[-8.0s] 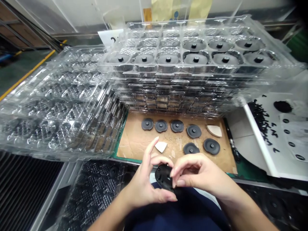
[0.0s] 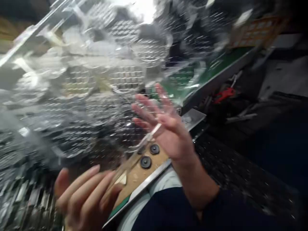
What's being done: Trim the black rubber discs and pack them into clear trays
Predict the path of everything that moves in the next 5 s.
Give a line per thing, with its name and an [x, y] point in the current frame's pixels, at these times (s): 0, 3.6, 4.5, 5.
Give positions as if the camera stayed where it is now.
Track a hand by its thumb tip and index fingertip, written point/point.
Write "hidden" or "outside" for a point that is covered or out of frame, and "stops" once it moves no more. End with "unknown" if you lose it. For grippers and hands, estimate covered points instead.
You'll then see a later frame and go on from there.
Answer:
black rubber disc: hidden hidden [99, 177] [114, 176]
white wedge-shaped pad: [122, 179] [122, 179] [96, 184] [107, 169]
right hand: [153, 120]/[154, 85] [123, 192]/[113, 184] [102, 180]/[89, 183] [109, 163]/[102, 174]

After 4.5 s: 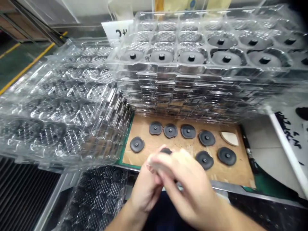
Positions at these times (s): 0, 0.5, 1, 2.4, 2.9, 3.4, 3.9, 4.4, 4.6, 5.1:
black rubber disc: [165, 157] [186, 180] [177, 182] [165, 164] [177, 168] [173, 161] [166, 156] [169, 158] [169, 169] [182, 180]
white wedge-shaped pad: [161, 169] [184, 164] [163, 161] [164, 179] [194, 175] [189, 174] [190, 161] [169, 170] [172, 158] [174, 175]
left hand: [161, 177]/[165, 149] [181, 184]/[184, 160] [167, 182]/[177, 154] [173, 175]/[167, 152] [176, 181]/[171, 150] [173, 167]/[168, 147] [161, 161]/[162, 142] [174, 175]/[166, 147] [172, 175]/[167, 147] [179, 175]/[181, 154]
right hand: [171, 175]/[157, 166] [195, 167]/[174, 168] [185, 156]/[170, 152] [170, 174]/[158, 170] [196, 179]/[186, 174] [193, 166]/[184, 163] [186, 163]/[181, 157] [175, 170]/[163, 165] [177, 168]/[166, 163] [188, 166]/[173, 171]

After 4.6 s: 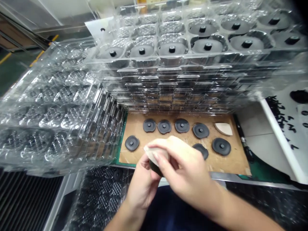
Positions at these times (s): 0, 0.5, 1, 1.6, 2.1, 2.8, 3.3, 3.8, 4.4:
black rubber disc: [156, 166] [167, 175] [160, 165] [163, 172] [167, 180] [155, 163] [160, 172] [157, 165] [153, 157]
white wedge-shaped pad: [155, 155] [155, 171] [172, 148] [171, 146] [159, 163] [164, 148] [151, 160] [148, 164] [144, 169]
left hand: [156, 171]/[155, 144] [162, 171]/[168, 150] [148, 173]/[159, 147] [157, 180]/[164, 153] [165, 190]/[165, 158] [151, 171]/[155, 148] [157, 176]/[162, 151] unknown
right hand: [160, 164]/[149, 160] [169, 161]/[156, 168] [172, 144]/[167, 139] [172, 157]/[163, 153] [165, 173]/[150, 175] [167, 146]/[162, 144] [161, 164]/[142, 168] [161, 160]/[146, 165] [156, 175]/[143, 168]

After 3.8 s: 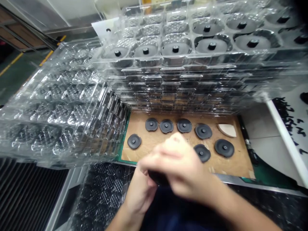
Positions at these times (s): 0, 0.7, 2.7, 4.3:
black rubber disc: [157, 163] [154, 155] [159, 171] hidden
white wedge-shaped pad: [149, 161] [145, 165] [168, 144] [142, 167]
right hand: [162, 157]/[147, 162] [156, 171]/[144, 164] [176, 152]/[163, 152] [162, 167]/[148, 169]

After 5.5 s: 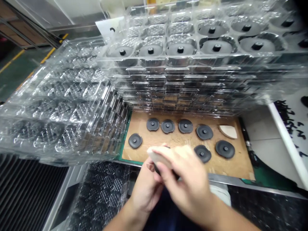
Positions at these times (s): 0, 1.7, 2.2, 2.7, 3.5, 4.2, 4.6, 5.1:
black rubber disc: [163, 169] hidden hidden [167, 171] [159, 163] [152, 185] [148, 184] [166, 181]
white wedge-shaped pad: [158, 157] [171, 163] [170, 164] [163, 149] [158, 171] [169, 146] [170, 147] [170, 151]
right hand: [174, 164]/[162, 152] [183, 175]/[166, 169] [174, 181]/[160, 184] [175, 151]/[162, 152] [159, 177]/[147, 173] [174, 148]/[163, 146] [172, 151]/[168, 140] [184, 165]/[178, 159]

